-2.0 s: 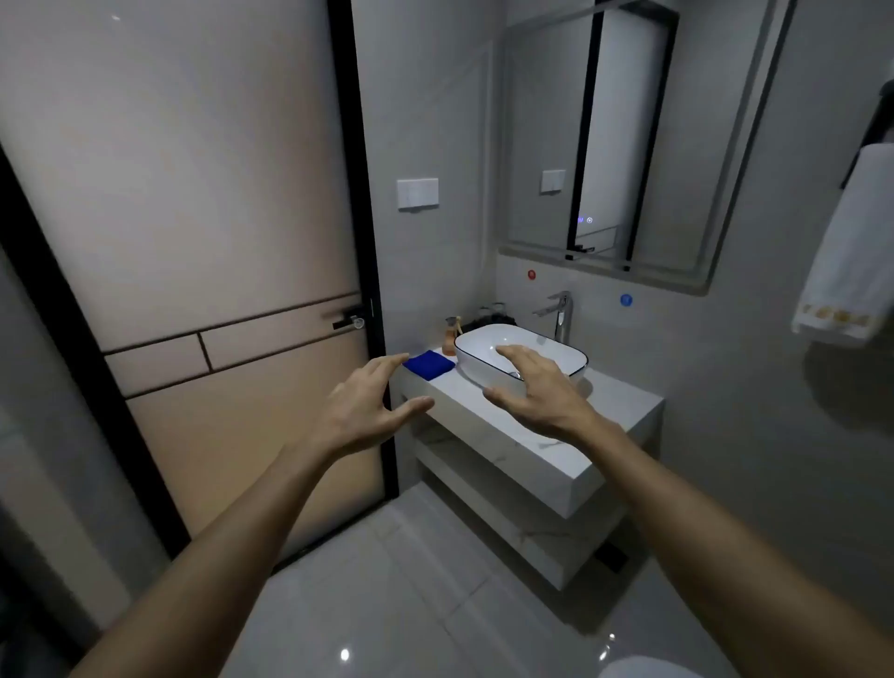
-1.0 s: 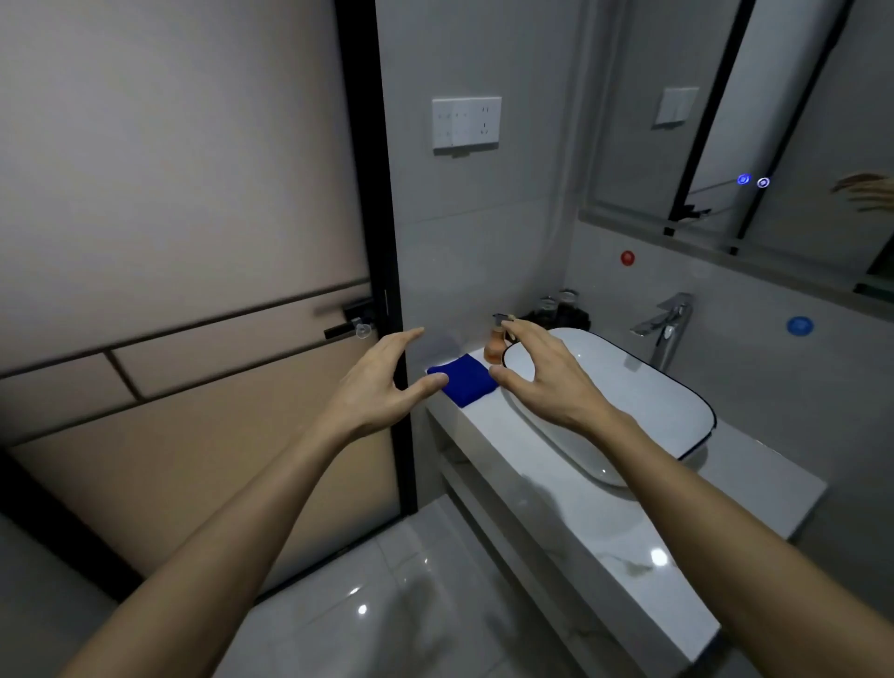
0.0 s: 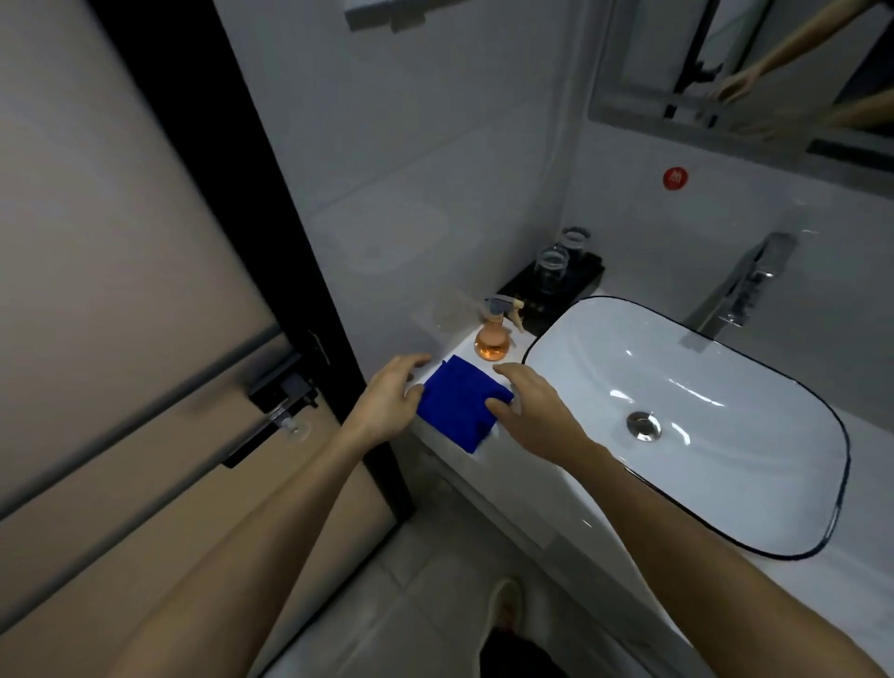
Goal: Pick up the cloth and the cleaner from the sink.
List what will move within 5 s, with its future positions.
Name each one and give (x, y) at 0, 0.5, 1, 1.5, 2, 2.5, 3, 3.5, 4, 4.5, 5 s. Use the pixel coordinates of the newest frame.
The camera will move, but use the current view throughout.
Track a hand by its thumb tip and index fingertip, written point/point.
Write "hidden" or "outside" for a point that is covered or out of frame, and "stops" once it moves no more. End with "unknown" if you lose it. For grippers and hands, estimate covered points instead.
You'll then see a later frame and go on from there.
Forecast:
blue cloth: (460, 403) (462, 397) (466, 403) (465, 395) (455, 382) (461, 383) (488, 354) (578, 281) (607, 263) (617, 253) (665, 214)
orange spray bottle: (493, 331) (493, 331) (493, 331) (493, 331) (493, 331) (493, 331) (493, 331) (493, 331) (497, 333) (504, 325) (545, 266)
left hand: (424, 381)/(429, 354) (419, 393)/(438, 389) (432, 413)/(439, 404) (444, 365)/(455, 357) (440, 336)/(447, 331) (438, 324)/(449, 319) (458, 273)/(473, 269) (481, 283)/(493, 269) (509, 317)/(504, 309) (505, 306)/(513, 302) (571, 251)/(570, 234)
right hand: (489, 397)/(494, 369) (465, 421)/(466, 400) (462, 456)/(459, 442) (470, 409)/(479, 374) (446, 386)/(453, 359) (445, 405)/(446, 366) (497, 315)/(492, 311) (600, 241)/(588, 236) (627, 216)/(609, 223) (634, 204)/(617, 215) (691, 162)/(660, 173)

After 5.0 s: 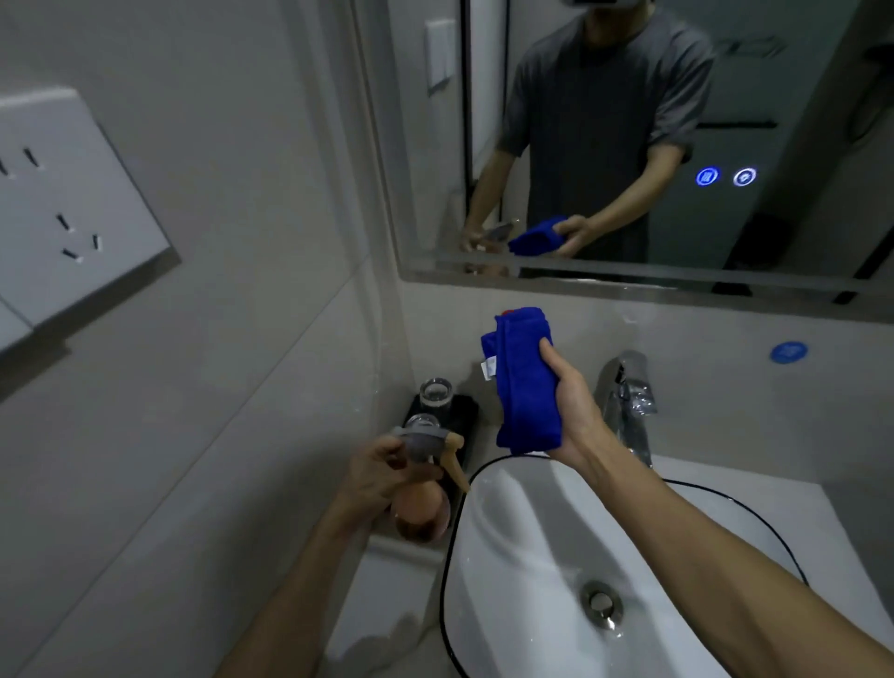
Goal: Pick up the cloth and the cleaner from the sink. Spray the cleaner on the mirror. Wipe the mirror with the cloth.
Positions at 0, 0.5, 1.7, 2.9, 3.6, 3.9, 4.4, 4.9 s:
blue cloth: (525, 380) (696, 302) hidden hidden hidden hidden hidden hidden
orange spray bottle: (422, 489) (524, 340) outside outside outside outside outside outside
left hand: (447, 480)/(438, 457) (550, 242)/(549, 274) unknown
right hand: (535, 344)/(506, 354) (713, 250)/(667, 260) unknown

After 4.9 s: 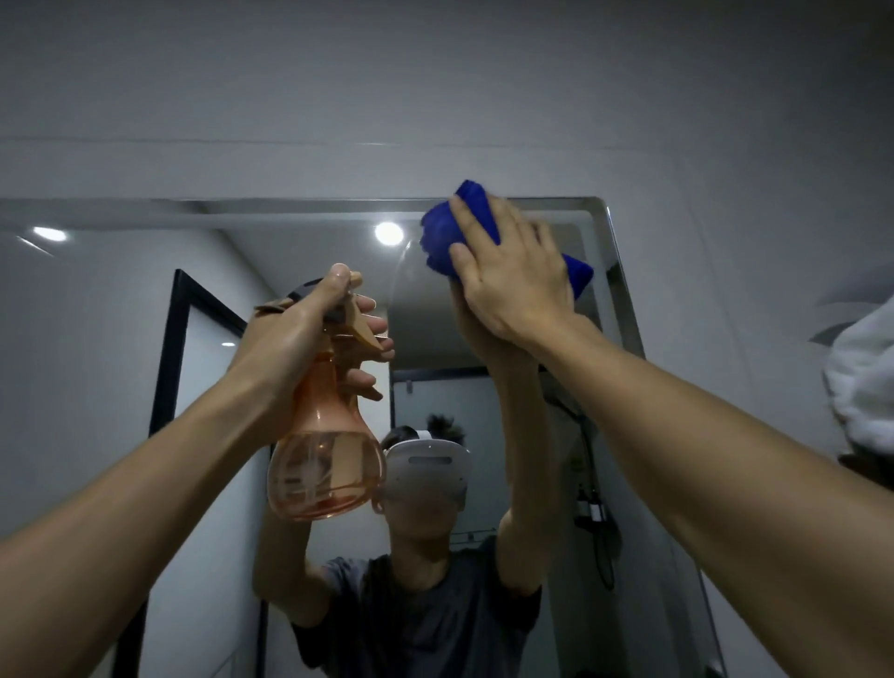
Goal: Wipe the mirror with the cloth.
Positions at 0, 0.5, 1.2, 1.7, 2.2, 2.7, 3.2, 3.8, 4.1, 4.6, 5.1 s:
blue cloth: (472, 238) (482, 346) (431, 303) (432, 282) (212, 345) (455, 254) (216, 314) (459, 257) (372, 228) (185, 324) (191, 331)
orange spray bottle: (326, 424) (229, 501) (53, 508) (65, 498) outside (25, 485) (11, 475) (74, 466) (70, 440) outside outside
left hand: (350, 269)/(377, 304) (276, 311)/(309, 345) (129, 316)/(176, 355) (133, 312)/(178, 351) (33, 265)/(112, 302) (83, 289)/(146, 328) (54, 280)/(126, 319) (100, 279)/(162, 319) (72, 267)/(143, 301) outside outside
right hand: (458, 242)/(463, 194) (472, 369)/(469, 306) (411, 312)/(437, 256) (417, 278)/(439, 229) (181, 388)/(179, 323) (440, 254)/(467, 208) (194, 351)/(198, 288) (442, 246)/(470, 203) (350, 219)/(377, 172) (161, 355)/(176, 290) (167, 364)/(190, 298)

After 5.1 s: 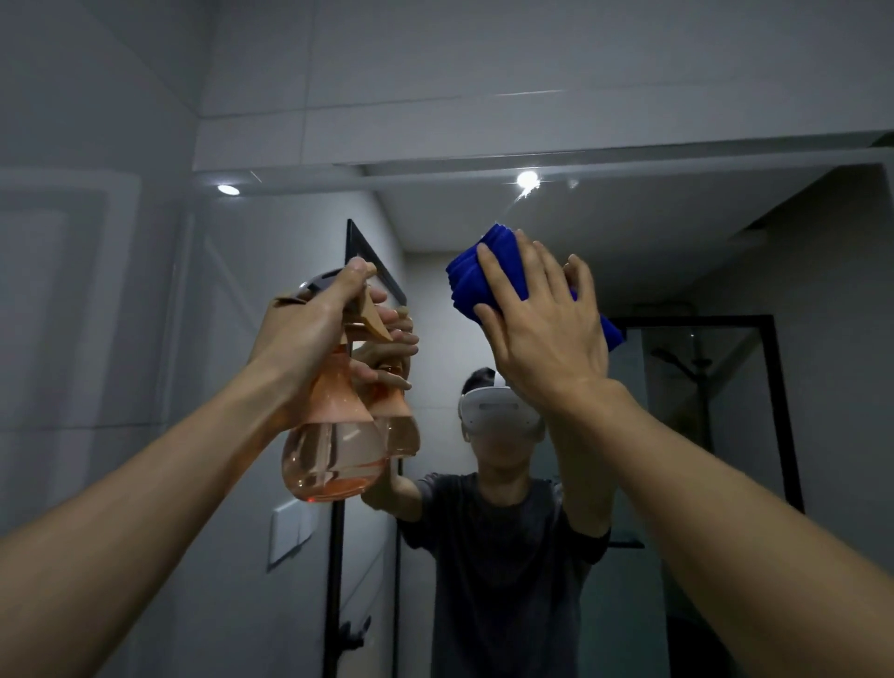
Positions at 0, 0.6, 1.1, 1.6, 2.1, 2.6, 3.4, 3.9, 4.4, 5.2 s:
blue cloth: (499, 277) (501, 277) (495, 171) (383, 324) (432, 176) (330, 295) (310, 224) (279, 202) (250, 181) (297, 266)
orange spray bottle: (335, 411) (262, 443) (234, 427) (219, 417) (184, 423) (120, 474) (114, 491) (100, 485) (84, 478) (132, 516)
left hand: (365, 262)/(388, 293) (301, 281)/(321, 328) (249, 268)/(295, 301) (206, 255)/(264, 285) (188, 265)/(243, 292) (120, 307)/(162, 340) (104, 315)/(142, 344) unknown
right hand: (482, 305)/(494, 248) (486, 298)/(502, 243) (474, 176)/(510, 130) (378, 361)/(375, 304) (412, 184)/(440, 136) (324, 324)/(325, 269) (296, 241)/(311, 188) unknown

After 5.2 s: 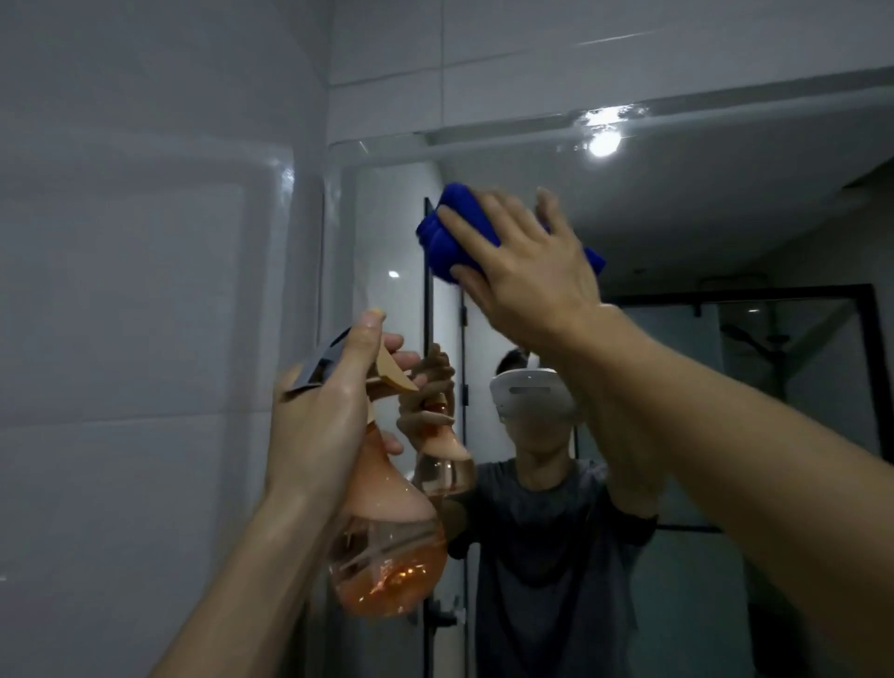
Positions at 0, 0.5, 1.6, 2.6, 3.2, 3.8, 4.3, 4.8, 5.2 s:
blue cloth: (468, 235) outside outside outside outside outside outside (847, 489) outside
orange spray bottle: (383, 503) (733, 565) outside outside outside outside outside outside outside
left hand: (377, 305)/(403, 333) (728, 363)/(735, 393) outside outside outside outside outside (892, 513)/outside (853, 498)/(858, 519)
right hand: (458, 269)/(452, 209) outside outside outside outside outside outside (833, 528)/(820, 451) outside

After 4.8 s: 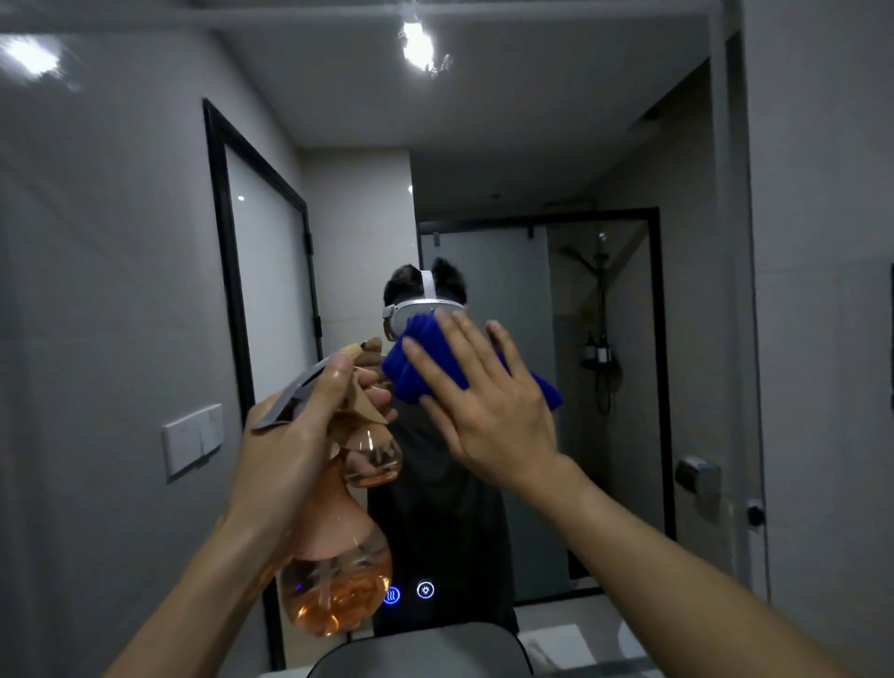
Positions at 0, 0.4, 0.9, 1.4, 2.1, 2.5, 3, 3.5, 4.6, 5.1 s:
blue cloth: (439, 361) (539, 196) (411, 387) (494, 203) (436, 224) (241, 430) (259, 197) (191, 437) (9, 494) outside
orange spray bottle: (332, 526) (307, 523) (274, 539) (210, 555) (49, 583) (1, 599) outside outside hidden outside
left hand: (349, 366)/(378, 375) (326, 359)/(359, 376) (287, 373)/(321, 382) (239, 387)/(270, 396) (78, 393)/(127, 404) (26, 411)/(83, 418) outside/(52, 425) outside unknown
right hand: (428, 391)/(421, 333) (523, 213)/(543, 154) (409, 422)/(381, 371) (481, 229)/(498, 164) (412, 235)/(446, 178) (246, 468)/(200, 417) (233, 224)/(250, 157) (205, 472)/(140, 424) (31, 537)/outside outside

